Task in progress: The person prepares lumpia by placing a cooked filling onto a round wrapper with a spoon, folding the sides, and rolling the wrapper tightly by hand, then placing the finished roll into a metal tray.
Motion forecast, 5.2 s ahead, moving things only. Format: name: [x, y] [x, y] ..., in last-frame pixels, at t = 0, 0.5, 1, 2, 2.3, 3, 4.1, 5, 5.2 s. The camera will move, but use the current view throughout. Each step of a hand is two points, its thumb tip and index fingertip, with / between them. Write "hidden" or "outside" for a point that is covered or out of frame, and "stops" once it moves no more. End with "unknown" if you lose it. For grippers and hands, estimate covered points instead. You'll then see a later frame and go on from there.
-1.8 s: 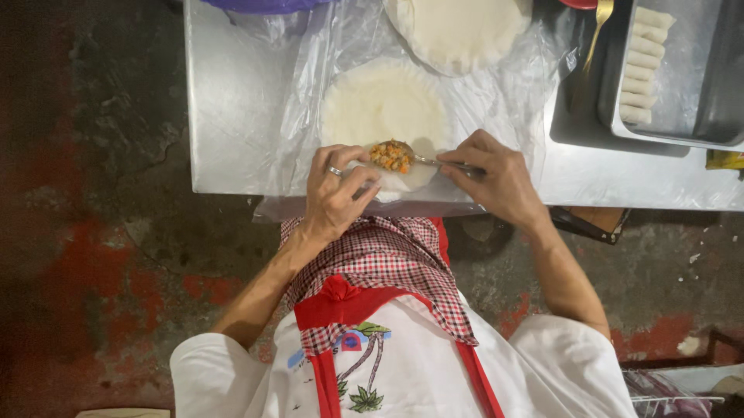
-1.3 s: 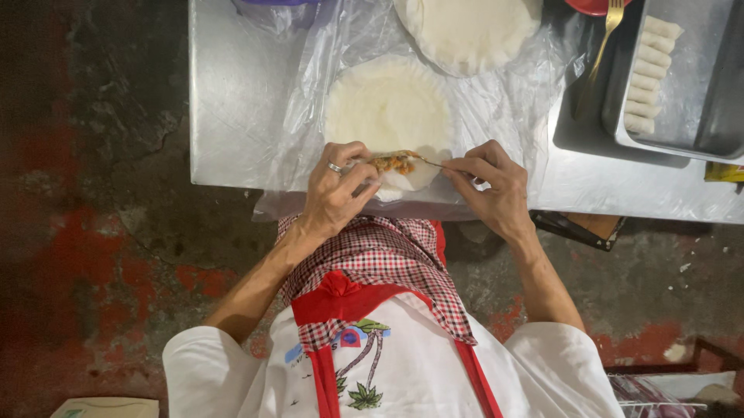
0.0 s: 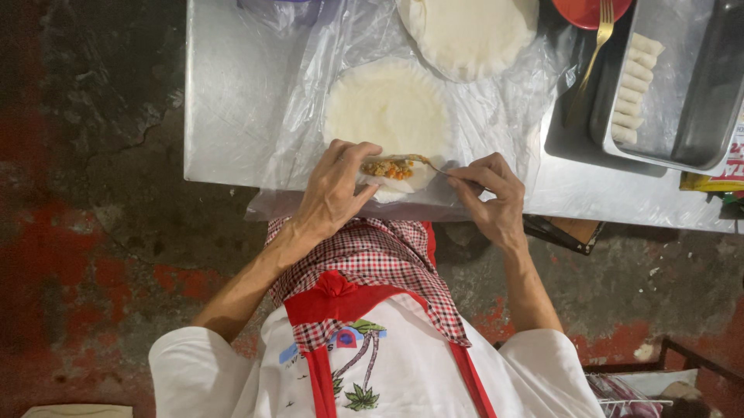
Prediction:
metal spoon: [429, 164] [429, 163] [428, 165] [427, 170] [432, 165] [434, 171] [433, 165] [438, 164] [445, 166]
portion of cooked vegetable filling: [388, 170] [388, 169] [389, 172] [390, 171] [391, 171] [399, 177] stops
left hand: [378, 185]/[374, 148] [378, 186]/[373, 146] [378, 188]/[372, 146] [379, 187]/[374, 147] [379, 188]/[373, 148] [386, 196]/[392, 143] [388, 192]/[405, 159] [391, 190]/[411, 171] [397, 201]/[406, 169]

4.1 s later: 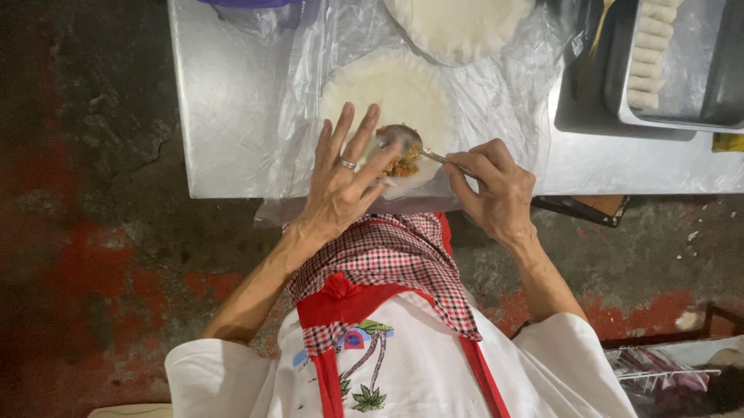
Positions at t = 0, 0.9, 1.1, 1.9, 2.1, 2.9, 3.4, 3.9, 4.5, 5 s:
metal spoon: [430, 153] [435, 152] [443, 152] [445, 176] [443, 178] [471, 156] hidden hidden hidden hidden
left hand: [388, 184]/[400, 150] [391, 182]/[408, 161] [397, 192]/[402, 160] [451, 228]/[447, 162] [448, 231]/[435, 154] [383, 169]/[404, 143] [399, 169]/[391, 173] [402, 160]/[404, 158] [384, 176]/[381, 154] [390, 175]/[380, 162]
right hand: [449, 168]/[451, 157] [455, 171]/[457, 158] [462, 172]/[465, 160] [458, 187]/[460, 174] [462, 196]/[465, 182] [493, 178]/[496, 170] outside unknown

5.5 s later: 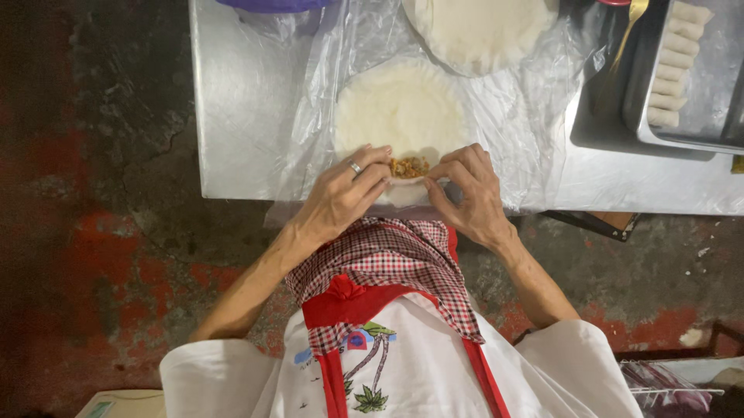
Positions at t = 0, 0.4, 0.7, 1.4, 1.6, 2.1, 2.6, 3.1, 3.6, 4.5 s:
left hand: [387, 187]/[388, 170] [384, 178]/[387, 168] [386, 175]/[391, 164] [376, 153]/[371, 129] [383, 160]/[385, 137] [438, 192]/[423, 152] [433, 197]/[428, 162] [426, 204]/[426, 162] [379, 179]/[356, 120] [371, 165]/[346, 109]
right hand: [429, 183]/[434, 173] [435, 188]/[442, 171] [439, 181]/[445, 170] [433, 159]/[452, 159] [433, 159]/[451, 159] [418, 128]/[414, 121] [407, 104]/[407, 111] [407, 105]/[408, 108] [404, 109]/[404, 104] [410, 158]/[417, 149]

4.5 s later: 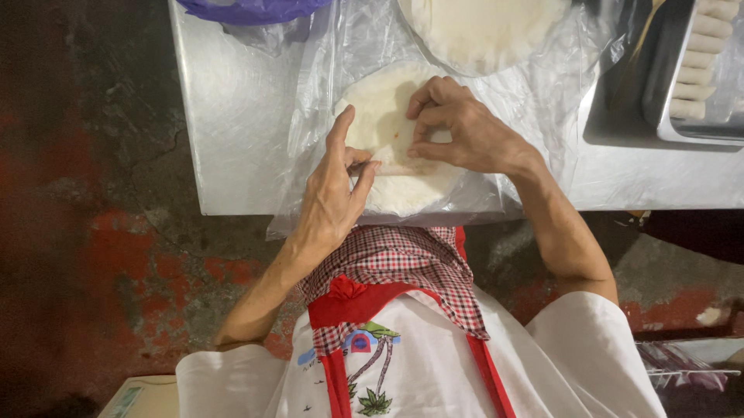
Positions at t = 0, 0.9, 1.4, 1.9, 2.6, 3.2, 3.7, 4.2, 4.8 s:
round lumpia wrapper: [398, 134] [404, 132] [403, 129] [406, 129] [416, 133] [416, 137] [416, 133] [413, 127] [403, 127]
left hand: [373, 166]/[345, 109] [439, 193]/[431, 153] [436, 197]/[433, 166] [412, 192]/[425, 159] [401, 188]/[423, 156] [396, 189]/[420, 169] [417, 186]/[426, 168] [426, 196]/[439, 162] [435, 193]/[436, 154]
right hand: [414, 158]/[421, 148] [419, 122]/[410, 119] [416, 116]/[408, 114] [445, 144]/[440, 129] [429, 185]/[432, 168] [434, 187]/[434, 171] [436, 177]/[437, 161] [467, 185]/[473, 159] [456, 174]/[470, 147]

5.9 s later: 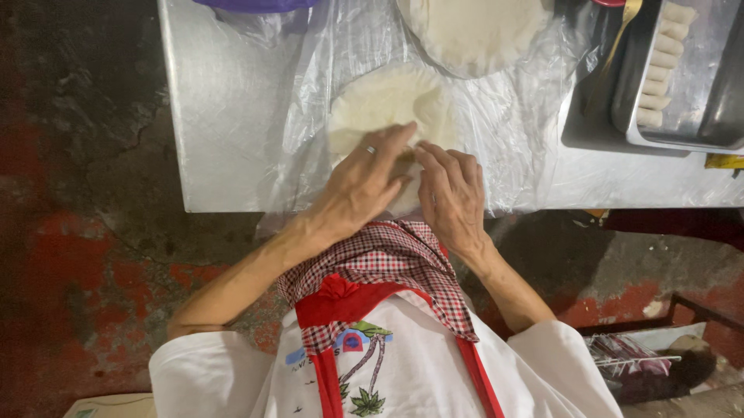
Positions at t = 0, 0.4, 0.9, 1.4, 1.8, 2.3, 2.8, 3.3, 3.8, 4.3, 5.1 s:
round lumpia wrapper: [393, 118] [393, 126] [393, 127] [400, 124] stops
left hand: [405, 176]/[409, 125] [350, 159]/[362, 130] [356, 167]/[367, 141] [378, 164]/[381, 140] [377, 172]/[387, 155] [379, 179]/[391, 165] [378, 176]/[393, 162] [386, 178]/[398, 161] [384, 178]/[395, 166] [384, 179]/[397, 163] [376, 174]/[400, 158]
right hand: [426, 178]/[419, 148] [428, 186]/[394, 152] [415, 179]/[374, 151] [418, 174]/[418, 153] [424, 178]/[416, 158] [423, 179]/[414, 159] [420, 176]/[418, 161] [415, 176]/[414, 164] [413, 174]/[407, 159] [410, 173]/[405, 162] [415, 172]/[407, 156]

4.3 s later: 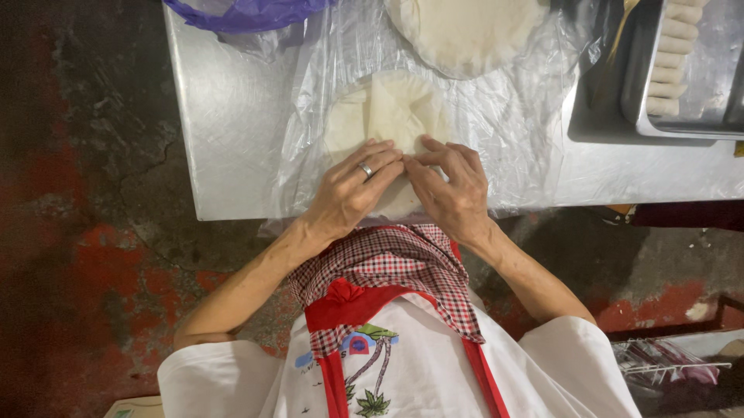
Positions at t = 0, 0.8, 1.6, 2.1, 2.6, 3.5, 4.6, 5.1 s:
left hand: [389, 179]/[400, 163] [381, 175]/[402, 157] [381, 163]/[398, 151] [395, 153]/[395, 147] [388, 145]/[393, 136] [385, 161]/[407, 134] [403, 171]/[421, 137] [399, 145]/[416, 128]
right hand: [414, 172]/[408, 162] [418, 170]/[410, 155] [419, 167]/[415, 152] [424, 159]/[412, 144] [427, 154]/[413, 140] [425, 158]/[424, 142] [436, 144]/[433, 126] [441, 142]/[451, 105]

